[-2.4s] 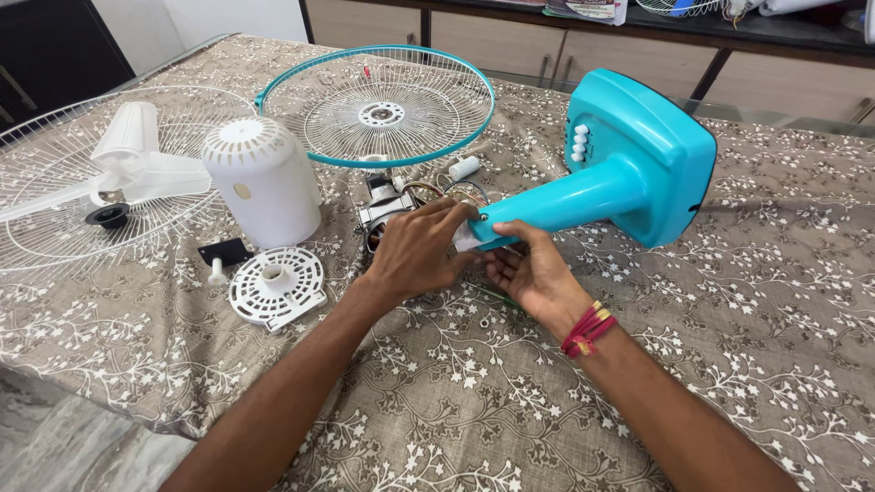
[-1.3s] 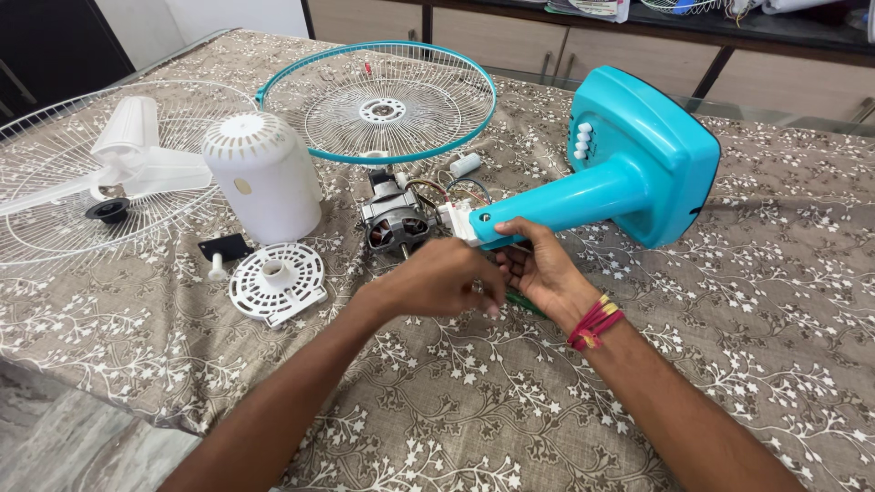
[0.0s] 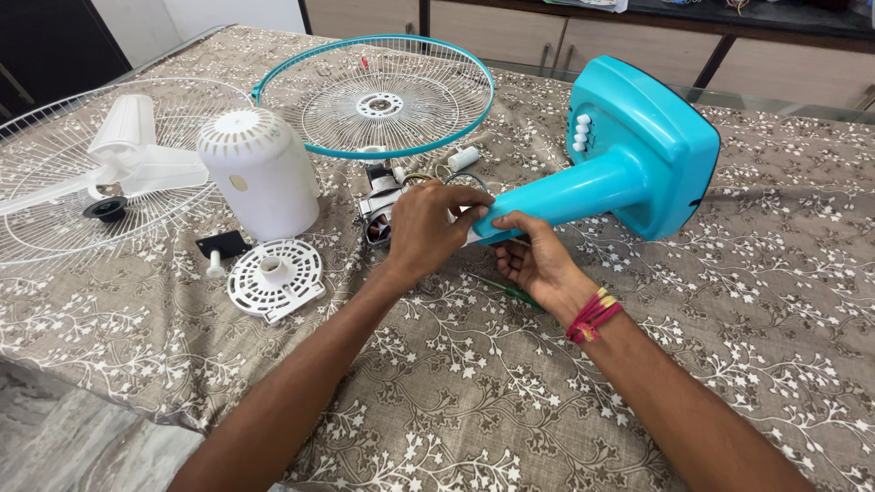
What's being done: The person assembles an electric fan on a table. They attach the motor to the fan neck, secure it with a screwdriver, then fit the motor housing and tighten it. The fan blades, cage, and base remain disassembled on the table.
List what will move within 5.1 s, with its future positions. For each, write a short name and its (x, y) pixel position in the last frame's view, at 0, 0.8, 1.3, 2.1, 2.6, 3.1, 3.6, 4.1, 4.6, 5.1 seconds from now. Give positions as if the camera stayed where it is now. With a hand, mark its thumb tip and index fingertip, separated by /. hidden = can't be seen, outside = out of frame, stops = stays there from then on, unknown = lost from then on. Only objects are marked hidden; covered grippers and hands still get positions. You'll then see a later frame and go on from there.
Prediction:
left hand: (484, 213)/(489, 205) (487, 215)/(475, 191) (486, 214)/(474, 194) (492, 215)/(472, 197) (471, 206)/(478, 201) (486, 211)/(474, 188) (486, 212)/(473, 200) (476, 208)/(472, 188) (462, 241)/(479, 212) (490, 226)/(471, 186)

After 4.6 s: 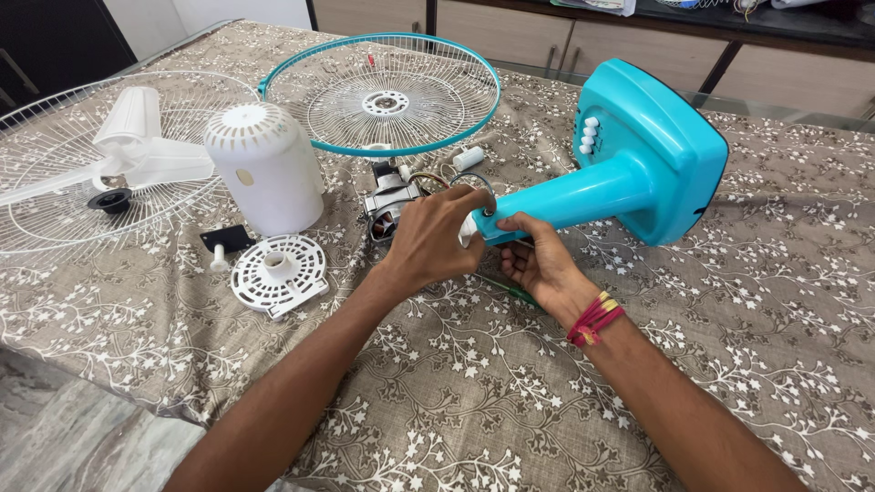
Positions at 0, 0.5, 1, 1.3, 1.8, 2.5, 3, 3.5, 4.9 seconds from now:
turquoise fan base with neck: (625, 172) (624, 172) (625, 173) (625, 173) (625, 173) (626, 173) (625, 172) (623, 172) (666, 136)
left hand: (466, 241)/(483, 211) (494, 226)/(476, 186) (493, 211)/(485, 191) (467, 206)/(478, 189) (496, 218)/(481, 190) (461, 234)/(480, 206) (470, 244)/(482, 208) (466, 240)/(480, 208) (463, 180)/(457, 162)
right hand: (505, 223)/(505, 229) (507, 223)/(504, 230) (506, 224)/(506, 231) (505, 224)/(506, 231) (507, 224)/(506, 230) (505, 226)/(505, 231) (506, 222)/(502, 230) (505, 219)/(500, 227) (572, 143)/(582, 143)

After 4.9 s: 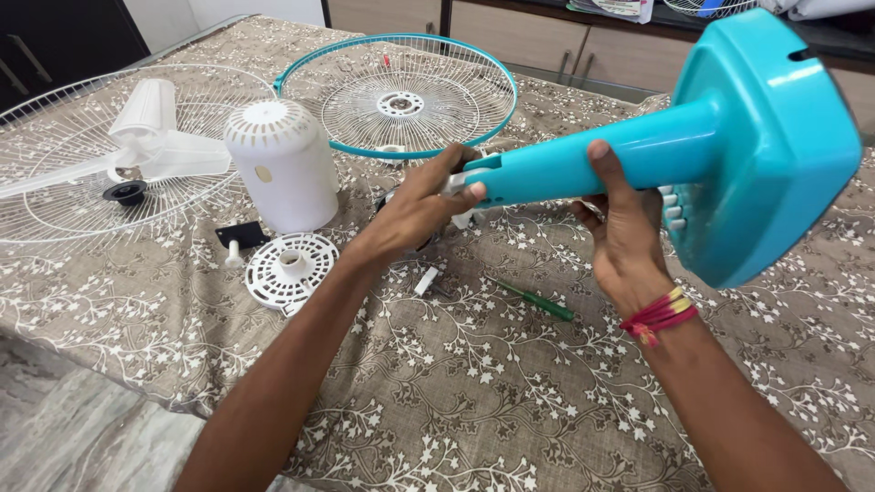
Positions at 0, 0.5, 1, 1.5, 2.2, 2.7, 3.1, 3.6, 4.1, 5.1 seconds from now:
turquoise fan base with neck: (697, 150) (676, 149) (682, 145) (676, 132) (670, 127) stops
green-handled screwdriver: (537, 301) (537, 301) (537, 301) (544, 301) (609, 165) (573, 153) (571, 156) (570, 156) stops
left hand: (485, 187)/(478, 168) (513, 169)/(493, 162) (526, 147)/(504, 153) (524, 117)/(507, 129) (519, 116)/(504, 129) (519, 116)/(505, 134) (520, 119)/(504, 137) (518, 117)/(504, 130) (520, 118)/(501, 132) (517, 117)/(505, 125)
right hand: (600, 154)/(606, 153) (637, 138)/(601, 162) (629, 154)/(582, 200) (559, 316)/(565, 303) (583, 175)/(589, 160) (571, 174)/(575, 158) (569, 176)/(572, 161) (554, 158)/(579, 169) (545, 175)/(574, 179) (557, 167)/(574, 163)

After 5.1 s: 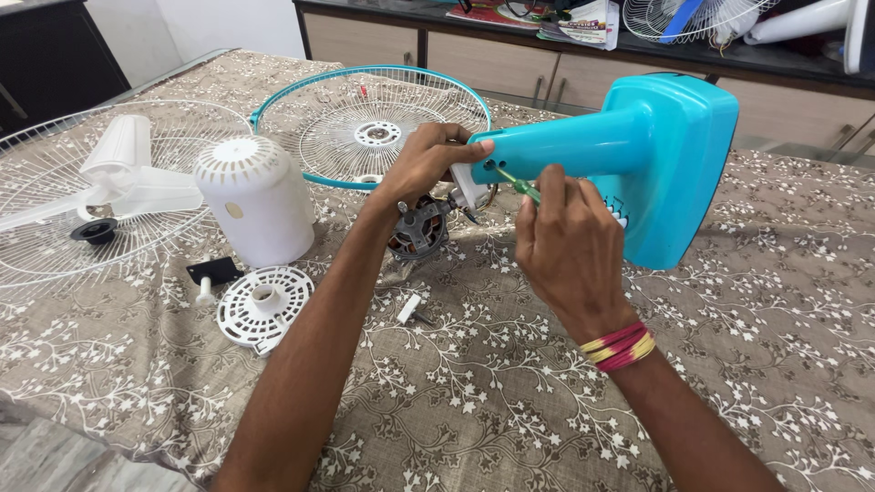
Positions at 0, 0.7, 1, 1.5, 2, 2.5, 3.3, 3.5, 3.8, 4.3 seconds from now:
green-handled screwdriver: (525, 189) (523, 189) (522, 190) (522, 189) (517, 187) (510, 186) (514, 205) (513, 201) (510, 196) (506, 203)
left hand: (488, 147)/(478, 153) (489, 144)/(478, 150) (488, 146)/(478, 153) (489, 145)/(479, 150) (488, 145)/(475, 151) (492, 147)/(480, 154) (493, 160)/(477, 162) (493, 162)/(476, 161) (492, 172)/(476, 162) (493, 185)/(477, 166)
right hand: (525, 196)/(541, 192) (512, 191)/(536, 203) (517, 194)/(538, 193) (518, 196)/(538, 187) (511, 191)/(537, 205) (527, 202)/(531, 206) (521, 190)/(512, 214) (509, 206)/(520, 212) (506, 202)/(524, 211) (510, 202)/(511, 229)

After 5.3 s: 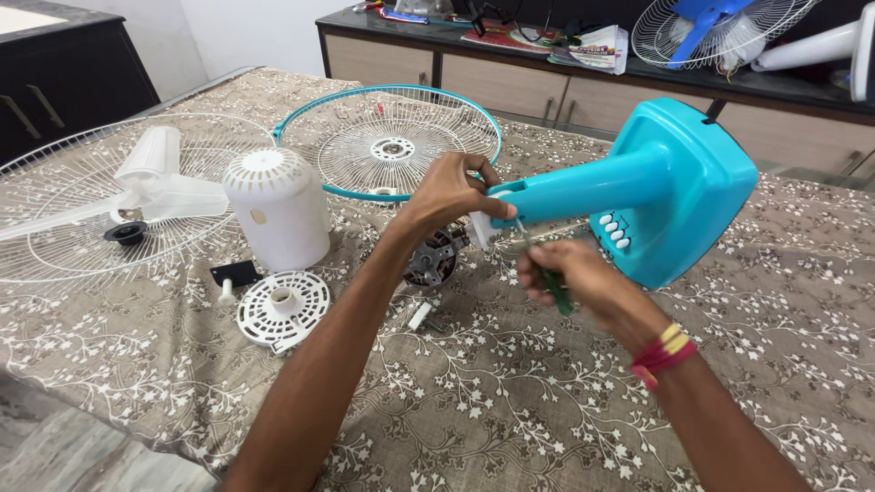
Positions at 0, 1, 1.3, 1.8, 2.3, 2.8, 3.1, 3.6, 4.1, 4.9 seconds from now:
turquoise fan base with neck: (648, 184) (655, 198) (656, 203) (663, 231) (674, 235) (666, 234) (681, 236) (691, 232) (685, 228) (706, 230)
metal fan motor: (432, 258) (432, 258) (432, 258) (432, 258) (443, 280) (448, 274) (467, 279) (488, 274) (486, 272) (486, 265)
green-handled screwdriver: (545, 273) (657, 252) (656, 255) (660, 286) (672, 288) (682, 290) (694, 291) (710, 285) (719, 257) hidden
left hand: (502, 214)/(494, 192) (502, 271)/(519, 218) (515, 284)/(521, 234) (500, 233)/(501, 221) (467, 212)/(458, 227) (456, 230)/(466, 235) (475, 229)/(484, 234) (485, 226)/(486, 232) (483, 225)/(483, 228) (476, 220)/(479, 224)
right hand: (536, 247)/(525, 271) (653, 196)/(630, 222) (650, 206)/(640, 229) (674, 257)/(623, 228) (669, 286)/(631, 236) (675, 248)/(662, 260) (690, 248)/(676, 263) (712, 236)/(690, 251) (677, 253)/(719, 299) (579, 301)/(590, 243)

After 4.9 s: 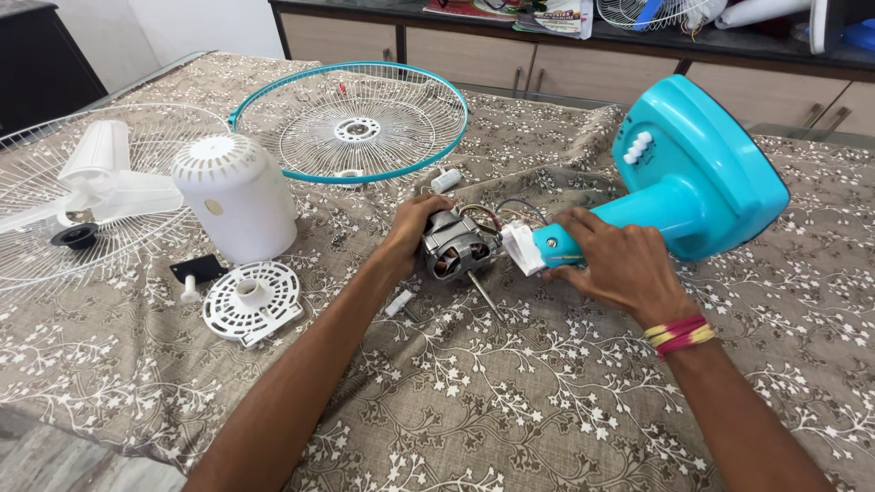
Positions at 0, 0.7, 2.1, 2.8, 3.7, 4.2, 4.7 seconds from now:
left hand: (447, 201)/(452, 205) (444, 193)/(445, 202) (442, 192)/(442, 202) (430, 182)/(447, 199) (366, 167)/(373, 165) (296, 120)/(294, 114) (271, 159)/(202, 128)
right hand: (554, 275)/(562, 216) (553, 279)/(560, 220) (513, 276)/(520, 217) (506, 284)/(505, 198) (508, 271)/(507, 209) stops

